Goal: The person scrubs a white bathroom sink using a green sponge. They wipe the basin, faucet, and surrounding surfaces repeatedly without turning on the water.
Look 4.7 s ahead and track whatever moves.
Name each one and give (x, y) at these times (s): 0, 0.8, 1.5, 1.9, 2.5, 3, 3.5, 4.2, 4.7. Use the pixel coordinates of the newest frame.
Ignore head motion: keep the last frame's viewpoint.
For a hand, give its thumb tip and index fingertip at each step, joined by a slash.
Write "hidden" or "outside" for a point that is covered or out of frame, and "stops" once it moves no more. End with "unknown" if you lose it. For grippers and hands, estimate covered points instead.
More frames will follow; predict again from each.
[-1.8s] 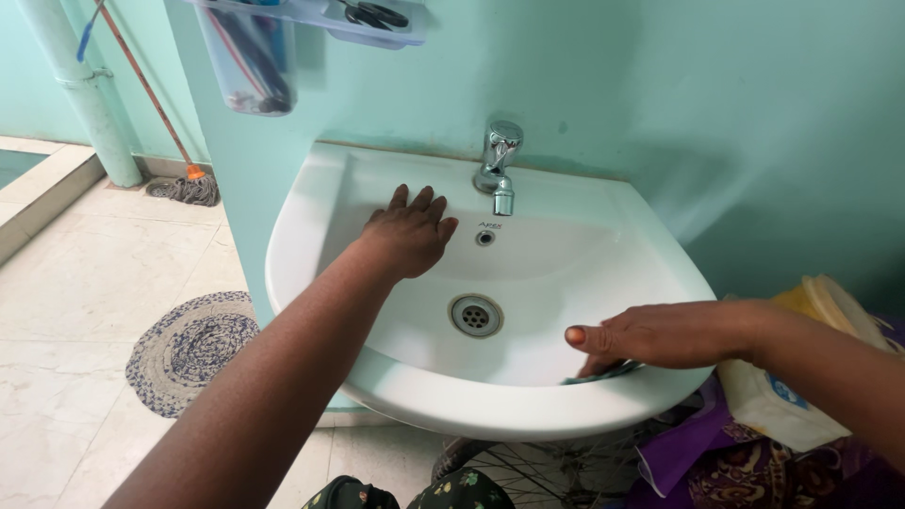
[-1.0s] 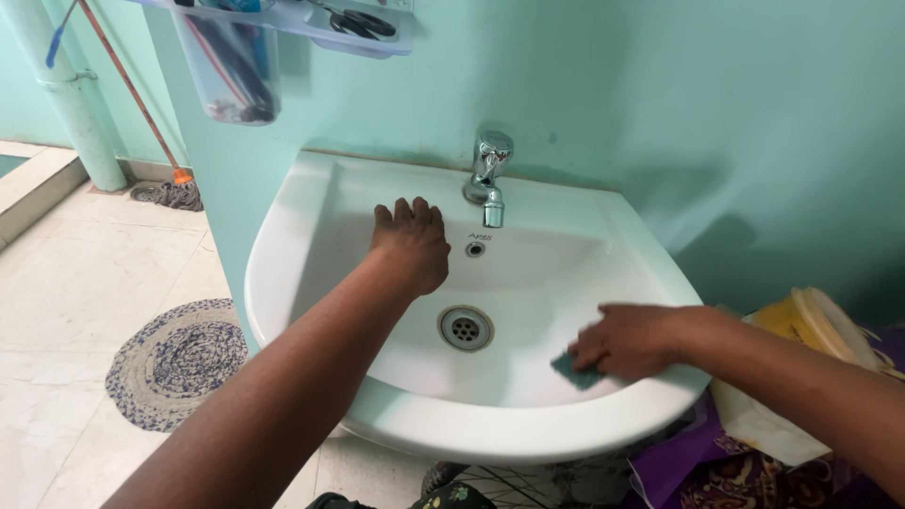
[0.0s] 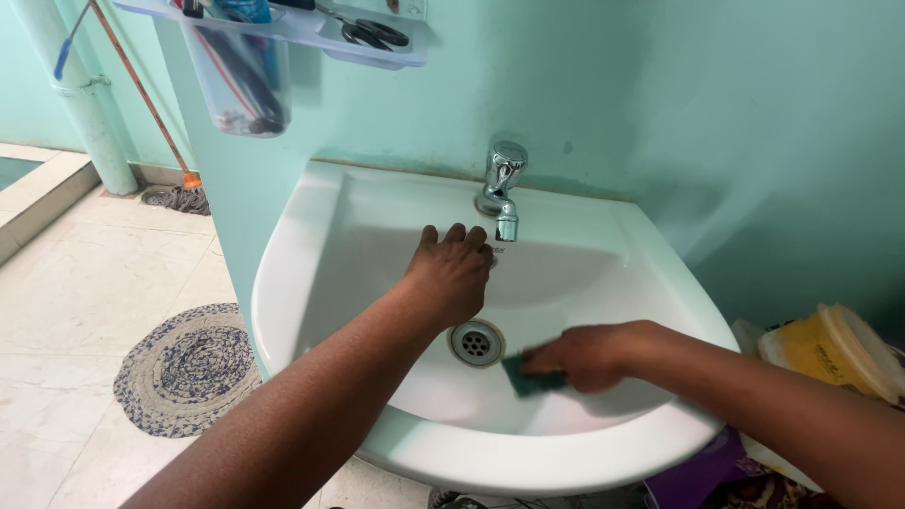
green scrub sponge: (533, 373) (633, 371) (633, 316) (628, 400) (553, 323) (634, 349) (552, 325) (456, 305) (369, 254)
left hand: (470, 282)/(477, 263) (464, 278)/(474, 262) (462, 275)/(472, 267) (465, 287)/(470, 284) (460, 284)/(467, 281) (464, 285)/(466, 278) (443, 284)/(448, 277) (446, 281)/(447, 266) (468, 236)/(448, 233)
right hand: (572, 381)/(523, 374) (642, 357)/(636, 362) (647, 309)/(633, 312) (637, 392)/(664, 406) (579, 330)/(556, 331) (657, 337)/(656, 356) (582, 349)/(554, 337) (503, 324)/(470, 300) (442, 303)/(419, 280)

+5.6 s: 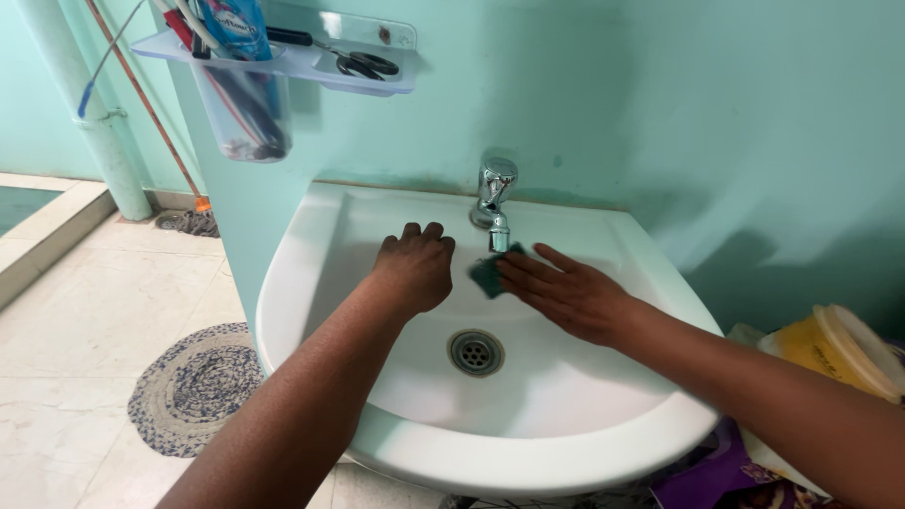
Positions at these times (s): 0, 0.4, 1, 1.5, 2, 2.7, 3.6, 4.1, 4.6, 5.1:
green scrub sponge: (495, 271) (541, 274) (515, 223) (562, 228) (523, 211) (522, 233) (542, 216) hidden hidden hidden
left hand: (433, 269)/(439, 256) (433, 270)/(438, 257) (432, 274)/(443, 249) (431, 283)/(443, 236) (466, 301)/(455, 210) (469, 302)/(456, 213) (441, 229)/(430, 204) stops
right hand: (544, 302)/(510, 279) (588, 303)/(556, 283) (549, 278)/(501, 229) (584, 286)/(568, 225) (523, 281)/(508, 210) (530, 302)/(512, 232) (523, 246)/(529, 220) (507, 250)/(513, 215) (491, 255)/(504, 223) (543, 260)/(576, 226)

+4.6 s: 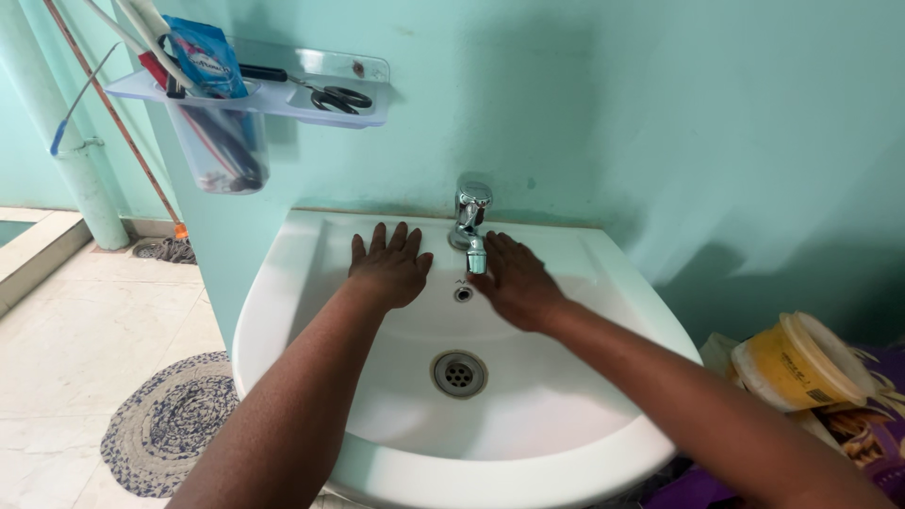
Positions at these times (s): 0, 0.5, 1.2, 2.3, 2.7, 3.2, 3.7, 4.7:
green scrub sponge: hidden hidden (502, 212) (460, 191) (492, 227) (484, 204) (477, 182) hidden
right hand: (472, 275)/(485, 242) (523, 278)/(555, 244) (511, 208)/(496, 194) (460, 152)/(441, 190) (491, 223)/(490, 205) (450, 224)/(452, 216) (466, 171)/(472, 177) (469, 245)/(469, 237)

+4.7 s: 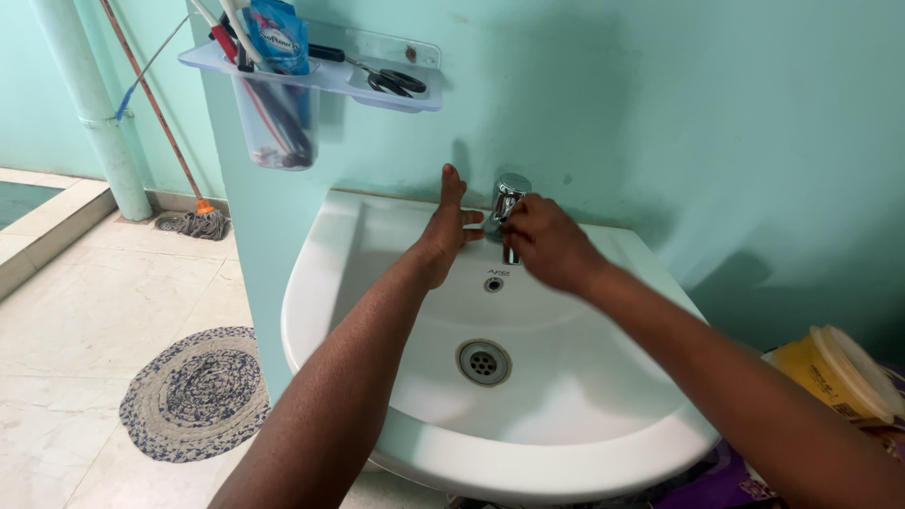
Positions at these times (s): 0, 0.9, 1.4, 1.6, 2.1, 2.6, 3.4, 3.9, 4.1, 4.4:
green scrub sponge: hidden hidden (478, 267) (487, 271) (495, 269) (531, 263) (516, 267) (446, 253) hidden hidden
left hand: (450, 170)/(460, 183) (445, 168)/(446, 180) (443, 169)/(444, 179) (448, 169)/(447, 180) (453, 170)/(450, 180) (458, 174)/(454, 185) (477, 191)/(463, 203) (445, 178)/(431, 196) stops
right hand: (506, 235)/(505, 228) (468, 269)/(467, 254) (498, 303)/(476, 266) (517, 299)/(489, 264) (522, 287)/(497, 269) (537, 253)/(531, 243) (506, 290)/(513, 258) (439, 296)/(444, 241) (395, 278)/(388, 250) (427, 295)/(397, 254)

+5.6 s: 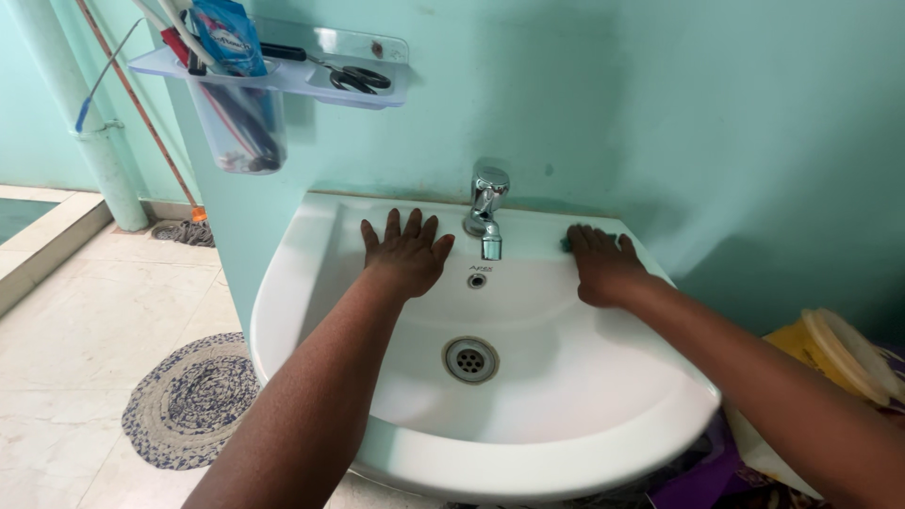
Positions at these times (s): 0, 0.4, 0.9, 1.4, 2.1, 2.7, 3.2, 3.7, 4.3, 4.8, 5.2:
green scrub sponge: (574, 240) (556, 241) (515, 242) (506, 235) (601, 253) (621, 250) (600, 238) (511, 241) (499, 289) (490, 327) (556, 289)
right hand: (593, 283)/(572, 230) (559, 240)/(562, 226) (514, 288)/(518, 235) (494, 276)/(496, 231) (598, 292)/(602, 259) (630, 275)/(626, 248) (581, 295)/(597, 246) (512, 287)/(500, 242) (576, 319)/(576, 317) (524, 363)/(490, 335) (571, 343)/(550, 304)

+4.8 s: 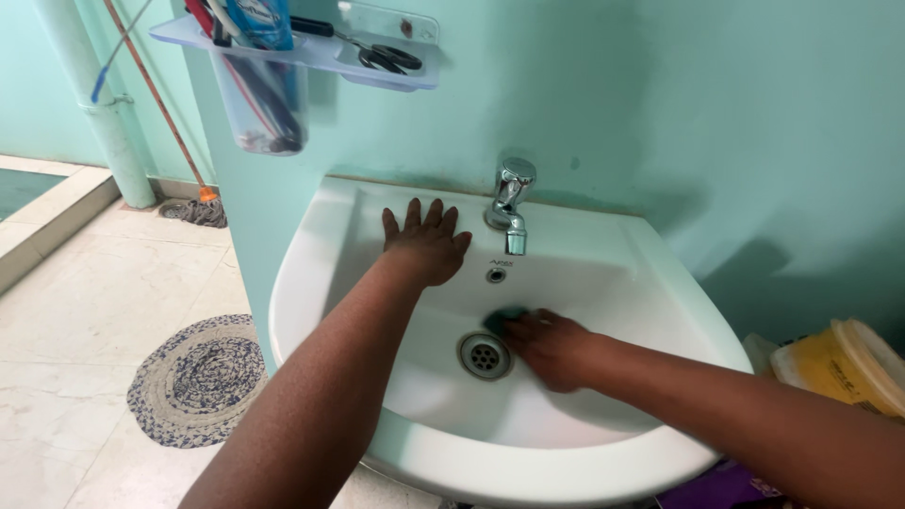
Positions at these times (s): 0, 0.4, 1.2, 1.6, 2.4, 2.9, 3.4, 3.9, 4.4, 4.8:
green scrub sponge: (505, 322) (574, 287) (462, 315) (448, 306) (420, 288) (408, 309) (469, 277) (415, 306) (520, 289) (513, 273)
left hand: (463, 233)/(451, 206) (466, 238)/(451, 208) (468, 235)/(459, 225) (470, 216)/(456, 219) (464, 213)/(447, 222) (464, 208)/(443, 226) (461, 205)/(443, 221) (462, 210)/(451, 217) (464, 233)/(455, 219) (460, 234)/(452, 215)
right hand: (539, 360)/(504, 331) (588, 342)/(568, 302) (509, 348)/(472, 322) (442, 299)/(398, 265) (472, 314)/(439, 290) (450, 329)/(408, 305) (516, 320)/(484, 287) (463, 337)/(423, 315) (566, 320)/(537, 299) (556, 298)/(528, 274)

